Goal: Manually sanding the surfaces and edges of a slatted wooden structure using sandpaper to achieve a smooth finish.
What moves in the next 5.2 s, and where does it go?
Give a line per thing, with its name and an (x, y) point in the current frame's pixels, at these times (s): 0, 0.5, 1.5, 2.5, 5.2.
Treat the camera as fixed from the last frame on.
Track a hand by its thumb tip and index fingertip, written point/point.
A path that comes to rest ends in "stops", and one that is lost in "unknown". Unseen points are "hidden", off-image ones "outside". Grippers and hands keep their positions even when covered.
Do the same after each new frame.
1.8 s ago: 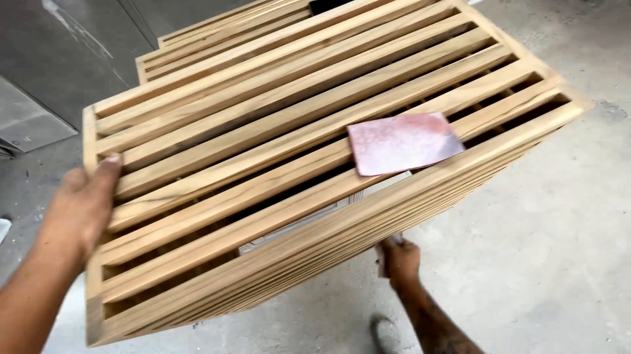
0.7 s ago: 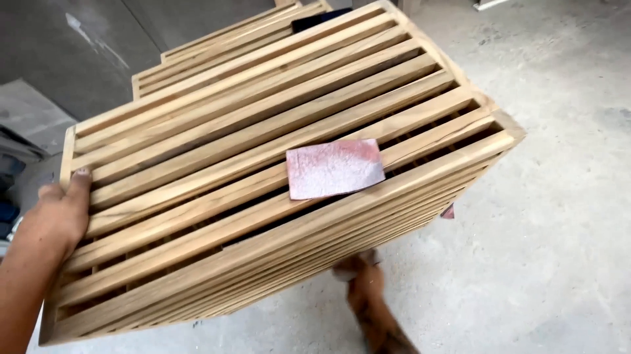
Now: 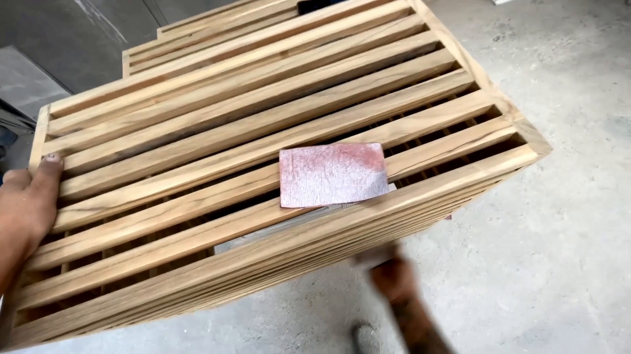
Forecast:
worn folded pink sandpaper: (376, 257) (411, 248) (299, 283) (312, 279) (410, 261)
left hand: (54, 150)/(39, 185) (56, 149)/(42, 183) (56, 151)/(74, 172) (54, 152)/(71, 172) (55, 150)/(62, 183)
right hand: (394, 245)/(378, 238) (417, 247)/(408, 232) (308, 279)/(292, 272) (323, 270)/(313, 256) (408, 240)/(409, 245)

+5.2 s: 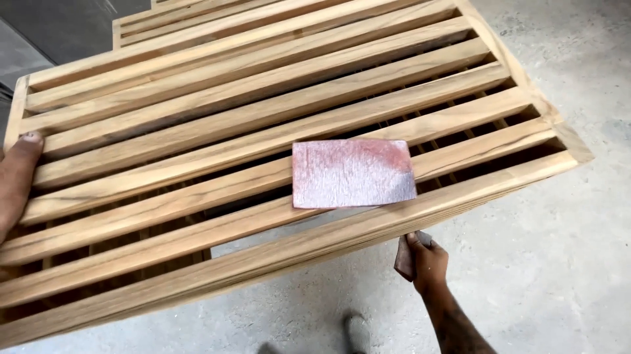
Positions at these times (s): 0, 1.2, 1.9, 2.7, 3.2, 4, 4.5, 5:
worn folded pink sandpaper: (408, 255) (353, 270) (261, 305) (256, 305) (269, 303) (335, 276) (336, 276) (421, 258)
left hand: (32, 129)/(42, 166) (32, 132)/(28, 168) (19, 134)/(45, 157) (27, 134)/(51, 158) (29, 129)/(54, 154) (34, 129)/(42, 168) (37, 131)/(39, 166) (34, 130)/(35, 172)
right hand: (407, 234)/(408, 239) (360, 247)/(358, 268) (269, 279)/(271, 294) (256, 283)/(254, 305) (272, 304)/(269, 284) (339, 283)/(337, 272) (341, 255)/(346, 269) (418, 248)/(423, 260)

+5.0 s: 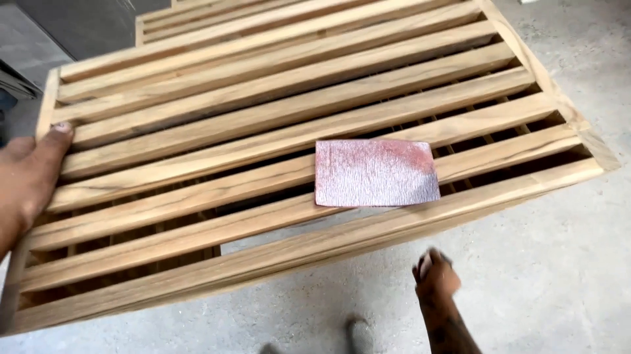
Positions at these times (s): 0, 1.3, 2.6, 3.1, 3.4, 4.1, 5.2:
worn folded pink sandpaper: (432, 263) (368, 263) (317, 274) (246, 294) (289, 278) (309, 282) (328, 270)
left hand: (63, 118)/(60, 159) (63, 120)/(59, 165) (66, 122)/(81, 138) (60, 118)/(77, 135) (63, 123)/(81, 140) (69, 121)/(86, 139) (63, 123)/(82, 147)
right hand: (428, 252)/(433, 264) (394, 248)/(379, 236) (326, 265)/(320, 250) (276, 275)/(267, 270) (275, 277)/(288, 265) (314, 269)/(306, 264) (327, 266)/(333, 266)

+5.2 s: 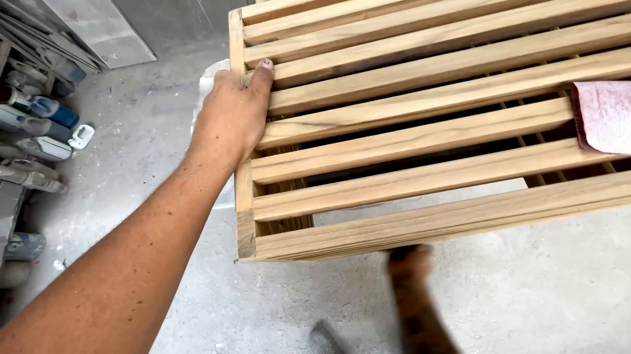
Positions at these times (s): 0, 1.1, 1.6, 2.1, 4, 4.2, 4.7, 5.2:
worn folded pink sandpaper: (404, 253) (517, 235) (524, 234) (499, 244) (474, 264) (517, 264) (466, 271) (326, 293)
left hand: (264, 61)/(251, 94) (238, 68)/(236, 84) unknown
right hand: (403, 248)/(409, 249) (525, 231)/(526, 217) (520, 232)/(530, 224) (501, 240)/(503, 228) (503, 251)/(494, 263) (469, 269)/(459, 279) (402, 275)/(390, 282) (315, 267)/(317, 282)

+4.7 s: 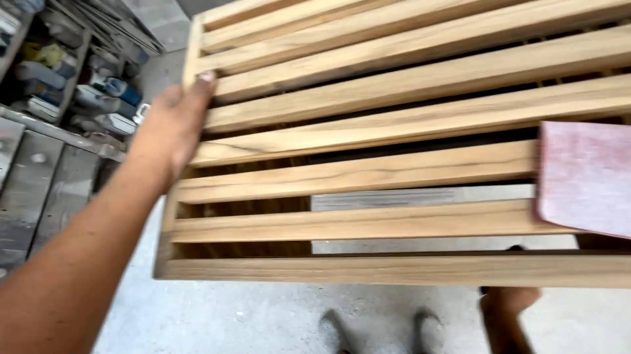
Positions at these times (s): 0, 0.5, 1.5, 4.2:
worn folded pink sandpaper: (485, 291) (322, 292) (299, 298) (345, 103)
rectangular pink sandpaper sheet: (590, 178) (590, 178) (590, 178) outside
left hand: (207, 74)/(211, 106) (206, 79)/(215, 103) (212, 78)/(221, 107) (142, 254)/(195, 251)
right hand: (410, 284)/(395, 289) (308, 267)/(309, 283) (281, 272)/(279, 298) outside/(613, 265)

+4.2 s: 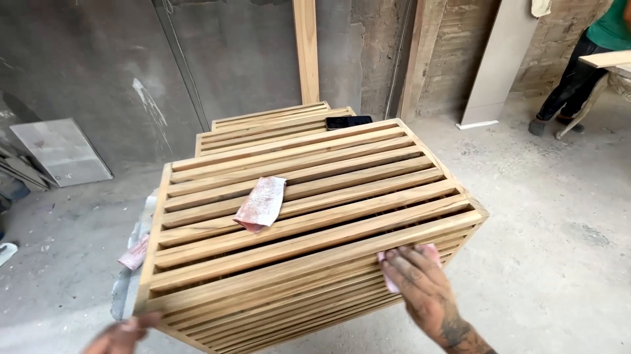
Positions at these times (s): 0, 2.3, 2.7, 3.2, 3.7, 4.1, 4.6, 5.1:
rectangular pink sandpaper sheet: (407, 265) (342, 285) (448, 275) (396, 246) (458, 222) (469, 218) (446, 236) (145, 337)
left hand: (118, 307)/(151, 312) (197, 191)/(192, 182) (199, 188)/(189, 178) (200, 186)/(188, 175) (200, 201)/(191, 178) (198, 226)/(198, 191) (207, 192)/(197, 180) (205, 190)/(198, 182)
right hand: (404, 273)/(386, 261) (361, 309)/(334, 278) (472, 268)/(507, 266) (383, 238)/(423, 237) (430, 213)/(471, 216) (443, 214)/(485, 205) (422, 226)/(459, 213) (193, 331)/(189, 306)

